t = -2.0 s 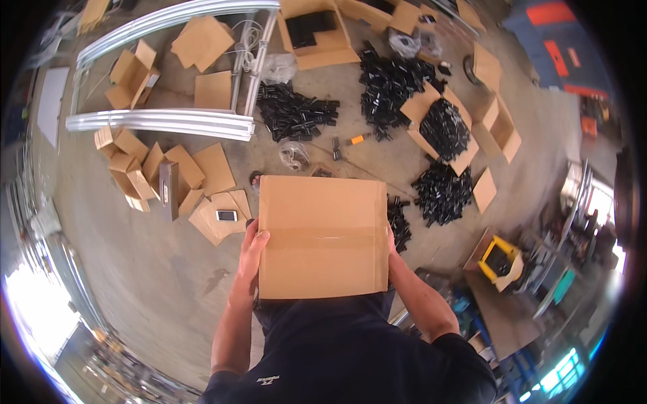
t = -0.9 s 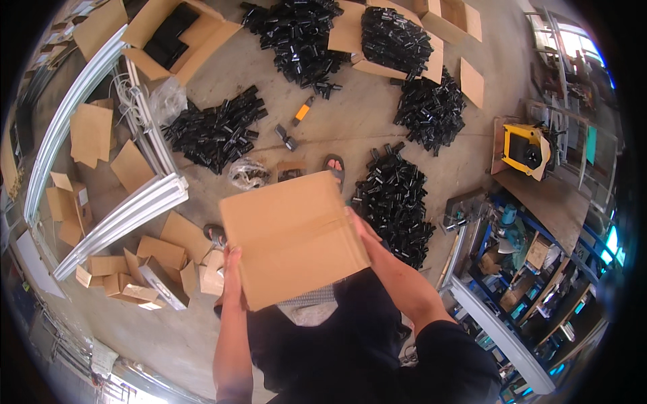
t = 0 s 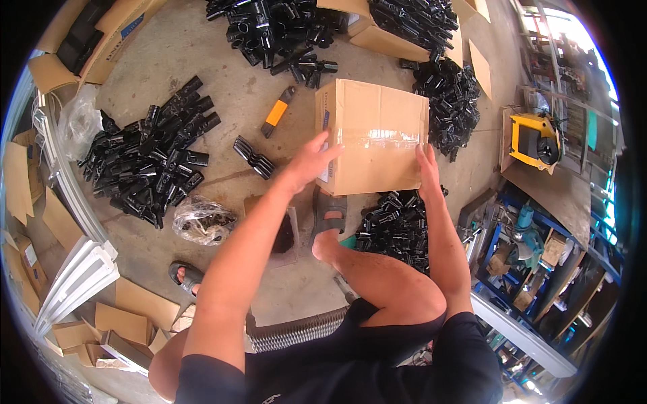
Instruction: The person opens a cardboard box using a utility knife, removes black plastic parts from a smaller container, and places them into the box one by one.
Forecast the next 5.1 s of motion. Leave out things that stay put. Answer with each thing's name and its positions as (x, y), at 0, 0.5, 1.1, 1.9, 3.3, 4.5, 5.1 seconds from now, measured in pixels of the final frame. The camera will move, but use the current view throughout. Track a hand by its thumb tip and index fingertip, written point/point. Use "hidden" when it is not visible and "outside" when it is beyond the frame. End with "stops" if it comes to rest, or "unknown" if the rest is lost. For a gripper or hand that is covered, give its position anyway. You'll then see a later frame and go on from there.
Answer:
yellow utility knife: (278, 111) (278, 111) (278, 111) (267, 97) (425, 172) (326, 121) (320, 99)
left hand: (343, 147)/(331, 132) (151, 257)/(155, 223) (281, 393)/(263, 372) (289, 380)/(272, 352) (307, 161)/(291, 149) (338, 173)/(337, 175) (343, 170)/(341, 175)
right hand: (420, 147)/(427, 147) (415, 147)/(414, 155) (328, 131)/(338, 118) (282, 114)/(275, 79) (426, 181)/(424, 182) (326, 105)/(331, 108) (315, 88)/(321, 89)

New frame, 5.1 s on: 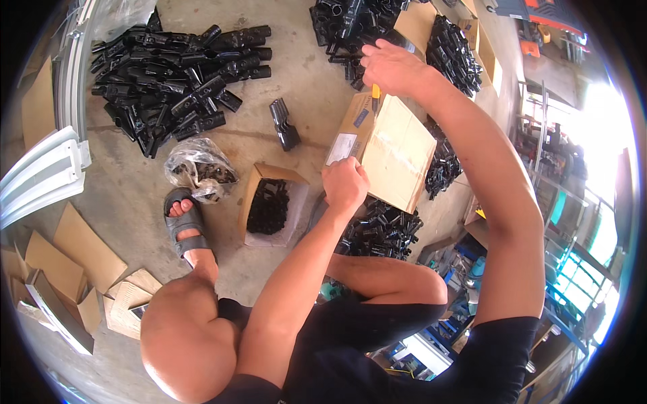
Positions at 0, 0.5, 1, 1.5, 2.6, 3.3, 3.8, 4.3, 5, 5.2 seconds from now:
taped cardboard box: (384, 151) (382, 155) (381, 157) (384, 149) (395, 150) (382, 173) (414, 227) (377, 165) (391, 181) (374, 168)
yellow utility knife: (376, 95) (360, 111) (359, 117) (390, 80) (446, 185) (425, 204) (452, 251) (116, 226) hidden hidden
left hand: (361, 166)/(356, 170) (362, 167)/(357, 171) (361, 168)/(357, 171) (362, 169)/(358, 173) (370, 168)/(362, 168) (326, 219)/(354, 205) (405, 210)/(372, 188) (102, 213)/(99, 212) (373, 185)/(379, 156) (348, 161)/(355, 126)
right hand: (375, 85)/(378, 88) (360, 100)/(366, 101) (362, 105)/(368, 108) (391, 71)/(389, 72) (451, 194)/(454, 189) (422, 213)/(419, 207) (421, 233)/(424, 196) (358, 195)/(370, 182) (338, 185)/(351, 168) (340, 183)/(343, 176)

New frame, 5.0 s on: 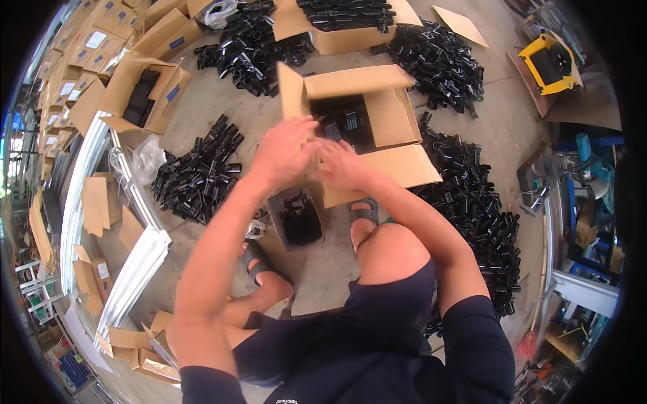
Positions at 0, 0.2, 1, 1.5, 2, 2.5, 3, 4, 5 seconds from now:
taped cardboard box: (354, 131) (357, 134) (364, 124) (365, 127) (367, 116) (363, 118) (359, 116) (361, 106) (361, 106)
left hand: (313, 147)/(307, 125) (323, 146)/(303, 120) (321, 152)/(308, 145) (342, 174)/(305, 144) (337, 174)/(307, 145) (338, 176)/(309, 146) (339, 172)/(310, 144) (270, 177)/(264, 156) (104, 231)/(126, 203)
right hand: (317, 168)/(317, 149) (335, 166)/(340, 159) (407, 122)/(419, 111) (408, 123)/(416, 113) (385, 85)/(388, 63) (354, 75)/(360, 72) (413, 106)/(426, 98) (339, 131)/(338, 119) (343, 131)/(342, 106)

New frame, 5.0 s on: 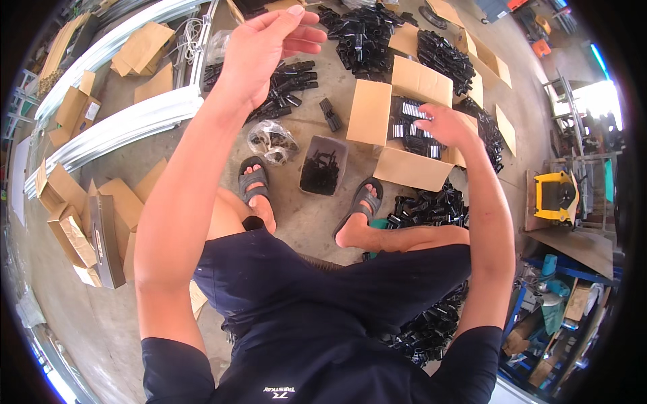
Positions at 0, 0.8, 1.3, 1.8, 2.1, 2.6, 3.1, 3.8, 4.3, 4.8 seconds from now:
black tubular clamp part: (331, 114) (331, 113) (329, 114) (310, 82) (296, 88) (288, 117) (307, 96) (305, 123) (318, 135) (317, 135)
black clamp half: hidden hidden hidden hidden hidden (320, 131) (327, 101) stops
left hand: (303, 11)/(319, 22) (294, 32)/(300, 43) (277, 32)/(282, 41) (286, 73)/(282, 80) (300, 84)/(301, 88) (291, 98)/(295, 104) (307, 90)/(312, 89) (303, 113)/(309, 115) (319, 125)/(325, 124) (321, 129)/(325, 127)
right hand: (417, 123)/(422, 111) (331, 128)/(337, 122) (332, 126)/(335, 122) (310, 96)/(315, 91) (300, 103)/(304, 99) (324, 135)/(327, 132) (317, 115)/(318, 117) (327, 148)/(319, 122) (326, 144)/(325, 134) (322, 147)/(324, 133)

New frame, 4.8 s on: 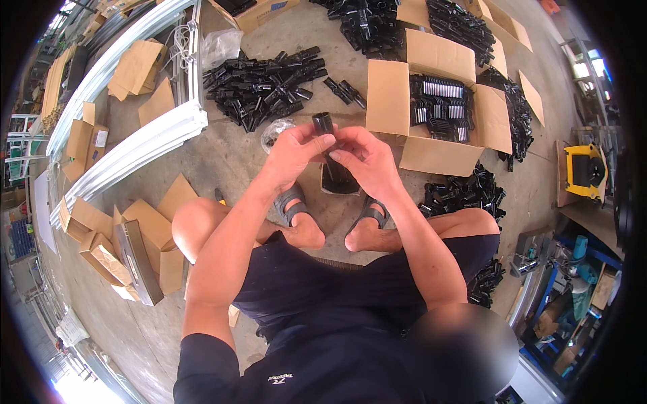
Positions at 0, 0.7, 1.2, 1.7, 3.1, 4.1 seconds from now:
black tubular clamp part: (329, 141) (339, 154) (337, 155) (342, 145) (314, 135) (295, 175)
left hand: (331, 136)/(336, 129) (348, 168)/(346, 162) (348, 165)/(348, 157) (346, 151)/(349, 143) (319, 141)/(312, 131) (297, 189)/(287, 166)
right hand: (336, 153)/(335, 137) (344, 152)/(343, 136) (344, 148)/(343, 136) (353, 131)/(351, 123) (336, 169)/(335, 166) (343, 147)/(334, 133)

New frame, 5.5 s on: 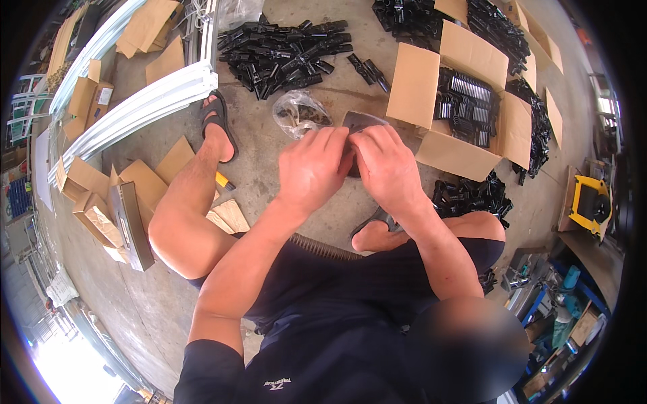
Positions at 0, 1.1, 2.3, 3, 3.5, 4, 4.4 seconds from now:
black tubular clamp part: (350, 147) (344, 133) (276, 120) (326, 109) (316, 126) (324, 124) (327, 122)
left hand: (344, 154)/(346, 133) (342, 145)/(340, 125) (268, 117)/(270, 110) (314, 108)/(317, 99) (309, 114)/(313, 107) (316, 111)/(321, 105) (318, 111)/(321, 103)
right hand: (361, 158)/(354, 139) (355, 131)/(350, 114) (307, 122)/(309, 121) (340, 114)/(337, 106) (351, 120)/(347, 114) (344, 115)/(340, 107) (342, 119)/(343, 109)

